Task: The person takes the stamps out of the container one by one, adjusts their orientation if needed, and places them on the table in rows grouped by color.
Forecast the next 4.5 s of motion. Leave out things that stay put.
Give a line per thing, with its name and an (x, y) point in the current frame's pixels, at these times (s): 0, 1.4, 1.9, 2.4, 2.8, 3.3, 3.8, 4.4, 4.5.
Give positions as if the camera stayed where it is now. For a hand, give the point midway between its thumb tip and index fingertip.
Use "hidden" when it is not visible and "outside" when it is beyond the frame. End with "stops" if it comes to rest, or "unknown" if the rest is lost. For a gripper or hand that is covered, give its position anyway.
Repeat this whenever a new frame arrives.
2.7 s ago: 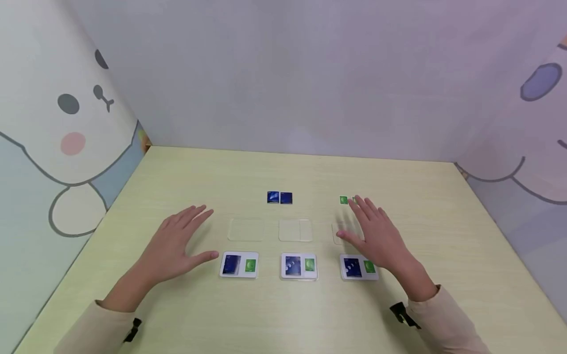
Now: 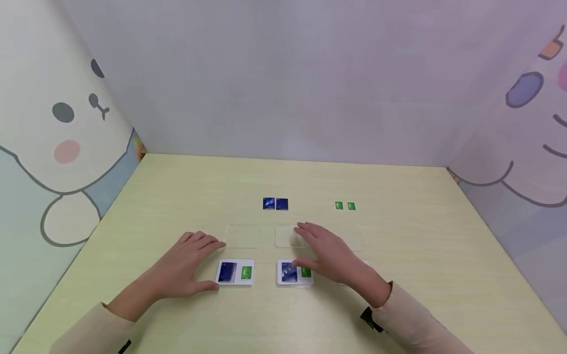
right hand: (293, 249) (271, 259) (264, 260) (254, 262) (250, 263) (243, 264) (237, 268) (229, 276) (229, 276)

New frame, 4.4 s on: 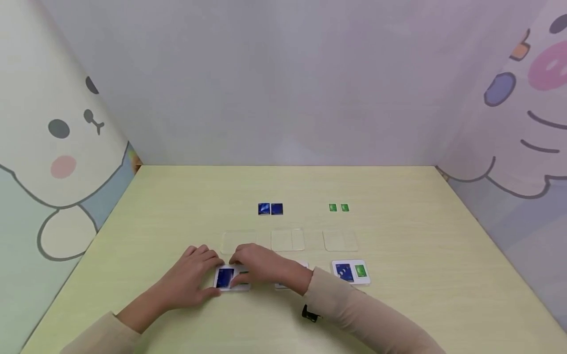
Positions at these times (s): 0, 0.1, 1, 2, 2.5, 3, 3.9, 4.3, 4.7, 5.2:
dark blue stamp: (225, 277) (225, 277) (225, 277) (227, 276) (229, 274) (230, 272) (234, 261) (236, 257) (237, 252) (239, 245)
right hand: (227, 281) (227, 281) (224, 285) (223, 277) (227, 273) (230, 269) (234, 257) (235, 253) (237, 248) (239, 240)

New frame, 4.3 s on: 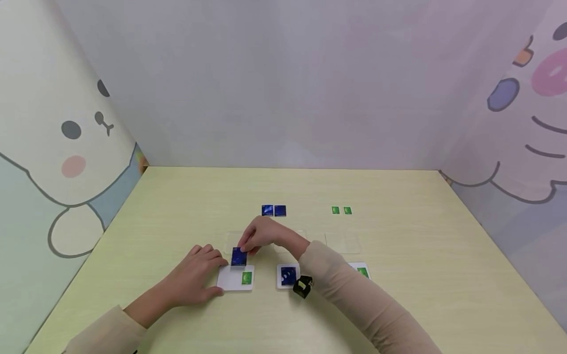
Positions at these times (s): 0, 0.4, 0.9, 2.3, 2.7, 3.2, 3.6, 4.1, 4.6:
dark blue stamp: (239, 257) (241, 252) (242, 245) (247, 234) (247, 235) (247, 235) (248, 232) (248, 229) (249, 223)
right hand: (239, 253) (240, 249) (242, 241) (248, 230) (247, 230) (248, 230) (249, 227) (249, 224) (250, 219)

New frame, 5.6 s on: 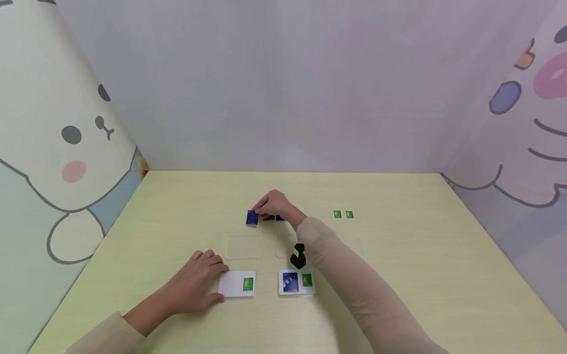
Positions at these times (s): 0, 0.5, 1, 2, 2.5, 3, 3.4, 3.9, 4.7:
right hand: (252, 213) (253, 211) (254, 210) (254, 209) (254, 208) (252, 212) (253, 216) (252, 223) (251, 232)

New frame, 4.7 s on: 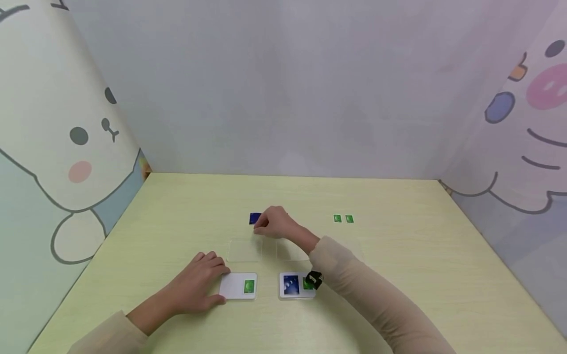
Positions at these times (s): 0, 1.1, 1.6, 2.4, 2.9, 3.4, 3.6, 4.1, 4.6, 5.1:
right hand: (253, 234) (251, 245) (250, 251) (247, 262) (246, 268) (246, 274) (246, 276) (245, 280) (244, 283) (244, 289)

